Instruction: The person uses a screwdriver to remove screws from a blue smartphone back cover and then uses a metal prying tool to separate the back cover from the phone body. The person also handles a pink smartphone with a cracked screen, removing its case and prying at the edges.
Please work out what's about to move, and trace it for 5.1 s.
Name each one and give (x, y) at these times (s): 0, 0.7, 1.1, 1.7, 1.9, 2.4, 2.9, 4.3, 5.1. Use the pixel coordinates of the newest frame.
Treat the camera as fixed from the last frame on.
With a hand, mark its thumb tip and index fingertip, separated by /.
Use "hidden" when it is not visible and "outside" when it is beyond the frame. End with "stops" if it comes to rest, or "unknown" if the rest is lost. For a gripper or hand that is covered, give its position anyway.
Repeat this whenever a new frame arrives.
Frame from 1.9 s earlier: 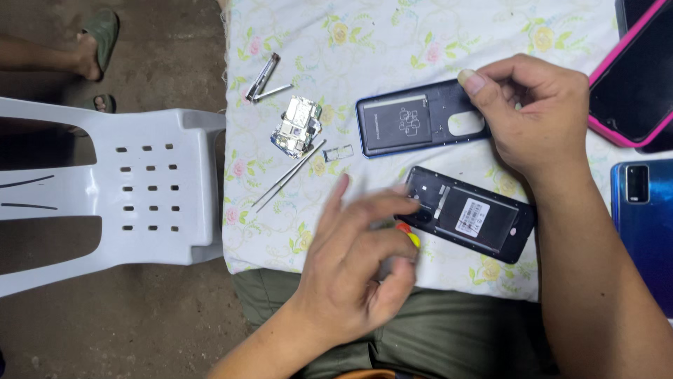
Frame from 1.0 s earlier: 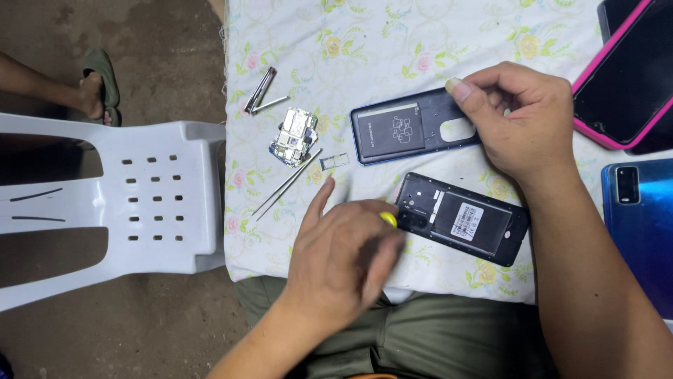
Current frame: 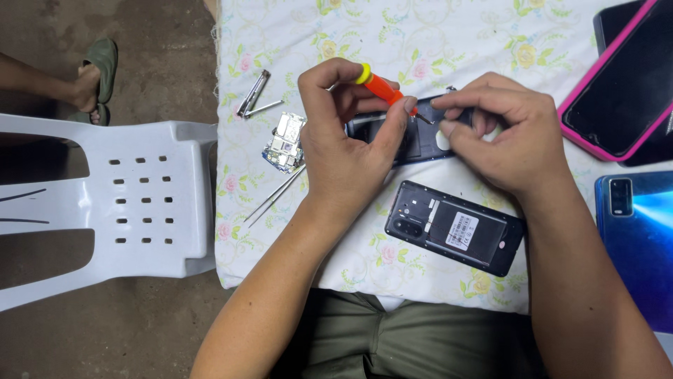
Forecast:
orange screwdriver with yellow cap: (390, 95) (385, 93) (387, 96) (386, 99) (376, 111) (394, 269) (409, 276) hidden hidden
left hand: (409, 100)/(356, 73) (402, 101)/(347, 76) (407, 108)/(354, 81) (411, 106)/(351, 78) (403, 124)/(341, 91) (407, 267)/(376, 278) (417, 276)/(402, 288) (423, 295)/(440, 261) (412, 261)/(410, 246)
right hand: (448, 130)/(439, 106) (430, 134)/(436, 114) (431, 135)/(436, 114) (433, 132)/(432, 117) (452, 99)/(452, 94) (465, 90)/(468, 98) (456, 104)/(460, 100) (453, 107)/(456, 105) (452, 109)/(456, 105)

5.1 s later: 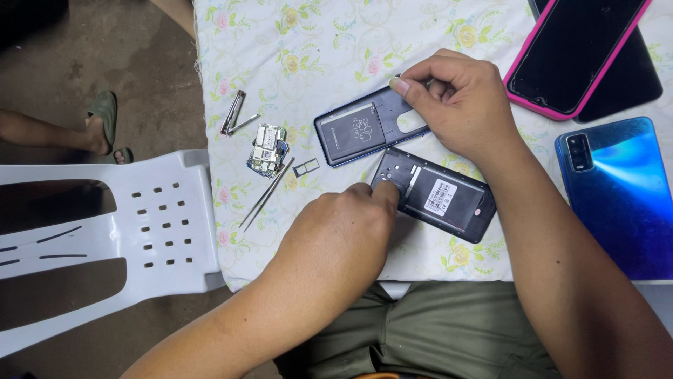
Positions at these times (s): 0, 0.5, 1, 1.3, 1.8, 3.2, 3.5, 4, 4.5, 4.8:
left hand: (374, 223)/(372, 211) (392, 216)/(395, 197) (400, 210)/(405, 191) (400, 210)/(397, 194) (377, 190)/(389, 157) (356, 88)/(301, 73) (354, 86)/(298, 73) unknown
right hand: (398, 88)/(402, 84) (399, 88)/(403, 84) (399, 89)/(402, 85) (397, 94)/(400, 85) (394, 99)/(401, 87) (392, 116)/(399, 99) stops

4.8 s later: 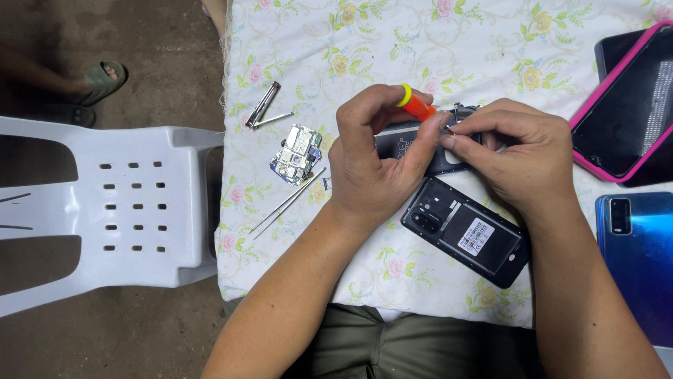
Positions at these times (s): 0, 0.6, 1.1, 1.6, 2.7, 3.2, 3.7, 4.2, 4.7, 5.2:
orange screwdriver with yellow cap: (422, 109) (435, 112) (514, 292) (534, 310) (591, 361) (577, 338) (577, 341) (571, 321) (465, 130) (464, 131)
left hand: (440, 121)/(393, 91) (452, 122)/(416, 88) (527, 300)/(501, 301) (546, 318)/(526, 325) (574, 372)/(588, 368) (568, 364)/(584, 357) (569, 359)/(583, 356) (547, 344)/(570, 340) (471, 140)/(433, 121) (473, 134)/(438, 120)
right hand: (449, 143)/(455, 129) (453, 140)/(455, 126) (472, 118)/(474, 111) (476, 107)/(476, 102) (476, 110)/(479, 104) (469, 116)/(479, 110) (462, 121)/(475, 114) (465, 119)/(478, 111) (460, 129)/(481, 123) (462, 130)/(474, 127)

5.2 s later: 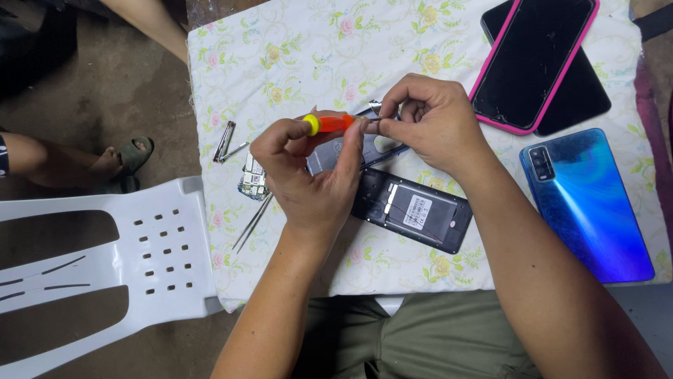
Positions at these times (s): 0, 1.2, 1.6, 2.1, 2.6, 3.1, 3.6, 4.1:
orange screwdriver with yellow cap: (339, 123) (328, 117) (323, 116) (317, 113) (319, 117) (378, 197) (418, 257) (435, 260)
left hand: (358, 124)/(302, 120) (348, 120)/(289, 116) (344, 120)/(284, 116) (335, 115)/(280, 109) (336, 114)/(283, 112) (395, 207)/(349, 199) (437, 263)/(396, 265) (448, 269)/(425, 266)
right hand: (381, 125)/(386, 119) (373, 126)/(390, 116) (373, 127)/(390, 118) (372, 130)/(390, 118) (374, 133)/(388, 121) (423, 74)/(391, 79) (414, 74)/(388, 85) (404, 79)/(387, 89)

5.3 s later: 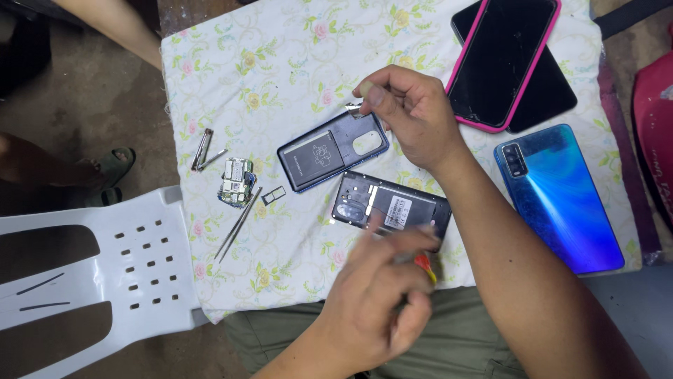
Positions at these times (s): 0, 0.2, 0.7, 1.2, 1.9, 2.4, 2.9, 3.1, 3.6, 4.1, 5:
orange screwdriver with yellow cap: (424, 265) (423, 264) hidden hidden (316, 115) (297, 115) (291, 112) (289, 111) (284, 110) (282, 111) (289, 116)
left hand: (423, 286)/(416, 281) (423, 288)/(422, 283) (431, 296)/(429, 282) (418, 278)/(414, 256) (333, 121)/(285, 104) (314, 116)/(266, 104) (312, 113)/(259, 103) (311, 112)/(258, 102) (307, 112)/(254, 102) (307, 112)/(254, 105) (317, 116)/(259, 113)
right hand: (368, 91)/(359, 93) (367, 89)/(356, 93) (369, 86)/(358, 96) (370, 87)/(357, 94) (374, 80)/(364, 91) (362, 114)/(361, 100) (354, 139)/(350, 121) (352, 135)/(348, 120) (350, 135)/(347, 118) (353, 132)/(352, 120) (353, 132)/(355, 119)

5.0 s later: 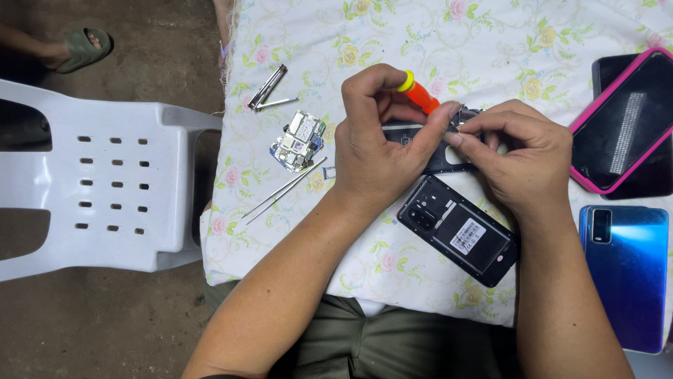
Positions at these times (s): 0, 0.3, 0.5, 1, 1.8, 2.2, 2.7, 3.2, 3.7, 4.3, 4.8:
orange screwdriver with yellow cap: (423, 99) (431, 105) (425, 99) (473, 215) (478, 278) (488, 283) hidden hidden hidden (421, 84) (431, 95)
left hand: (452, 113)/(392, 80) (452, 120)/(404, 84) (451, 111)/(400, 73) (477, 228)/(456, 200) (466, 295)/(477, 296) (473, 307)/(486, 304) (483, 293)/(500, 281) (462, 281)/(466, 254) (479, 276)/(467, 251) (437, 91)/(385, 37) (448, 109)/(403, 81)
right hand: (452, 139)/(463, 126) (455, 138)/(462, 131) (451, 142)/(461, 129) (497, 111)/(493, 127) (470, 108)/(468, 120) (464, 111)/(468, 120) (457, 116)/(466, 123) (456, 118)/(465, 124) (453, 123)/(462, 123) (446, 128)/(455, 116) (443, 133)/(458, 127)

